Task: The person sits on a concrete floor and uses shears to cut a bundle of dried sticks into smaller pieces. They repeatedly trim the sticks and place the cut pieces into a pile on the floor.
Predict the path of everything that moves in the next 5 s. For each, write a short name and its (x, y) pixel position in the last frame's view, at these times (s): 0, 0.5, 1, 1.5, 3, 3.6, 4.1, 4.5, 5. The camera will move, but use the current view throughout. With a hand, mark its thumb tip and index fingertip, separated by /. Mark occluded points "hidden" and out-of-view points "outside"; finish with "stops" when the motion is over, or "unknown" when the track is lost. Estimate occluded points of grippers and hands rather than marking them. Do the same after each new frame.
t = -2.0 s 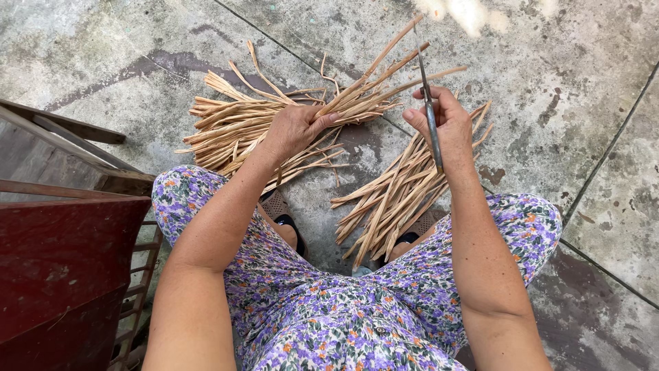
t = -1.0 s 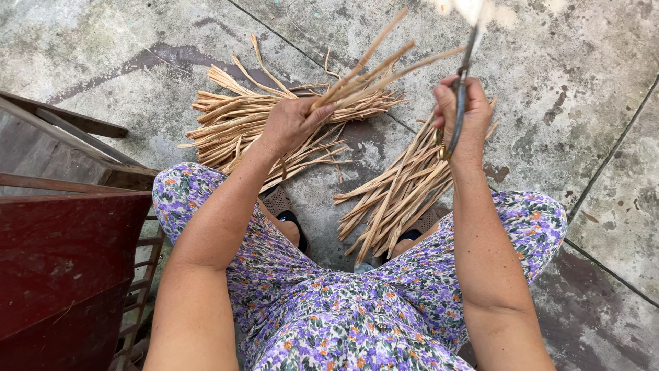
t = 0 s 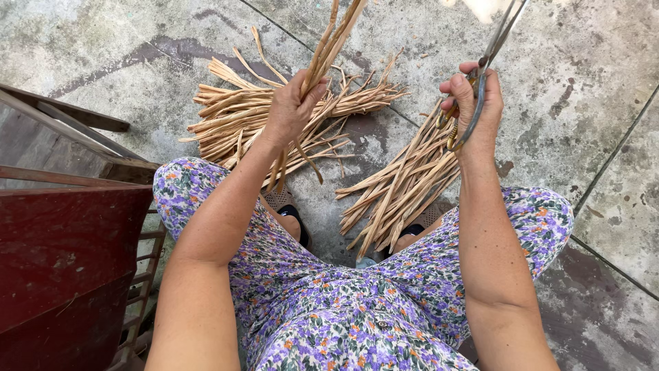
metal shears: (482, 70) (525, 76) (545, 85) (522, 73) (448, 88) (447, 84) (441, 80) (465, 71) (471, 94)
small bunch of dried stalks: (313, 78) (364, 109) (381, 145) hidden hidden hidden hidden hidden hidden
small bunch of dried stalks: hidden hidden hidden hidden (288, 38) (292, 66) (305, 86) (298, 82) (291, 76)
left hand: (324, 86)/(325, 86) (382, 105)/(376, 104) (400, 144)/(390, 122) (290, 154)/(287, 150) (304, 41)/(312, 39) (309, 67)/(315, 63) (317, 96)/(325, 100) (313, 84)/(321, 91) (305, 74)/(309, 80)
right hand: (458, 74)/(464, 69) (518, 71)/(513, 65) (540, 88)/(532, 84) (503, 81)/(502, 81) (430, 98)/(434, 88) (425, 92)/(429, 91) (427, 82)/(426, 81) (436, 78)/(448, 73) (440, 92)/(462, 77)

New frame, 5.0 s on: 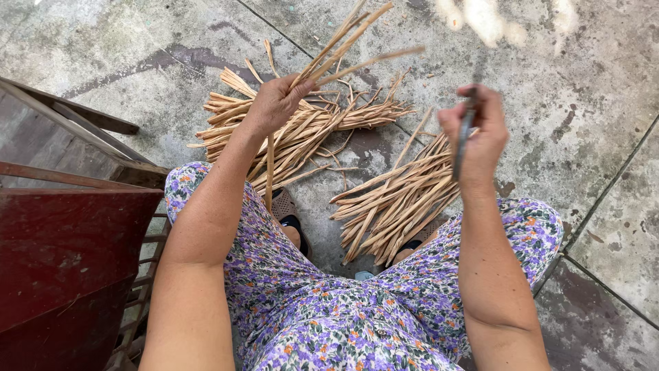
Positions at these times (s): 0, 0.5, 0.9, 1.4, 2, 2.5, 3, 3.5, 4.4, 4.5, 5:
metal shears: (468, 108) (413, 105) (412, 106) (465, 88) (493, 75) (521, 99) (534, 108) (510, 99) (502, 99) (499, 95) (458, 92)
small bunch of dried stalks: (297, 86) (325, 100) (327, 101) (323, 107) (301, 81) (398, 146) hidden hidden hidden hidden hidden
small bunch of dried stalks: hidden hidden hidden hidden hidden hidden hidden hidden (291, 105) (287, 91) (275, 49)
left hand: (310, 84)/(314, 90) (336, 105)/(335, 101) (338, 106)/(337, 102) (334, 114)/(332, 111) (314, 82)/(310, 88) (405, 142)/(401, 136) (347, 158)/(340, 145) (297, 157)/(289, 147) (299, 104)/(294, 101) (298, 87)/(292, 87) (294, 33)/(306, 49)
right hand: (438, 105)/(460, 91) (388, 124)/(410, 99) (389, 122)/(405, 106) (441, 92)/(455, 84) (470, 78)/(473, 77) (509, 97)/(506, 95) (520, 108)/(522, 113) (491, 101)/(499, 104) (485, 99)/(488, 99) (481, 99)/(482, 97) (439, 101)/(440, 93)

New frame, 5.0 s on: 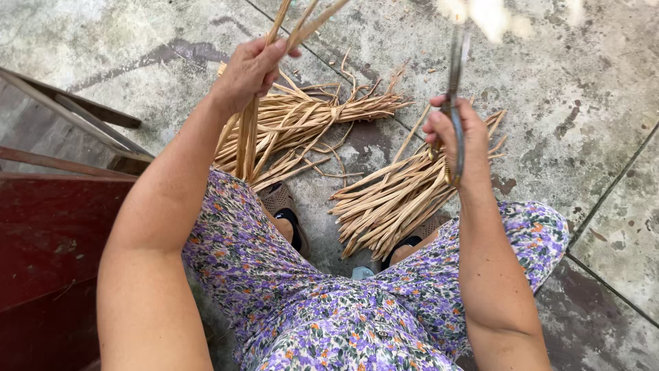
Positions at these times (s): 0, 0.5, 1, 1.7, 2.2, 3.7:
metal shears: (452, 103) (432, 102) (430, 96) (438, 94) (451, 88) (538, 144)
small bunch of dried stalks: (266, 57) (295, 83) (293, 89) (294, 97) (294, 104) hidden
left hand: (284, 42)/(298, 57) (309, 77)/(319, 94) (311, 82)/(321, 97) (312, 93)/(315, 109) (313, 104)/(313, 117) (313, 171)/(309, 166)
right hand: (432, 113)/(433, 104) (416, 104)/(417, 101) (414, 102)/(414, 105) (419, 99)/(422, 102) (430, 95)/(435, 95) (546, 138)/(537, 135)

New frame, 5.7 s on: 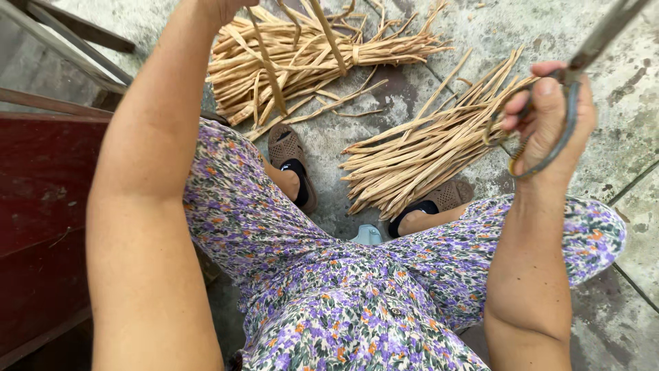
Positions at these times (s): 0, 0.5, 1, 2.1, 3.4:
metal shears: (564, 80) (416, 102) (420, 104) (455, 107) (409, 108)
small bunch of dried stalks: hidden (355, 76) (378, 90) (421, 109) (355, 112)
right hand: (544, 81)/(538, 81) (386, 120)/(401, 96) (401, 124)/(407, 104) (420, 109)/(439, 84) (386, 99)/(399, 85)

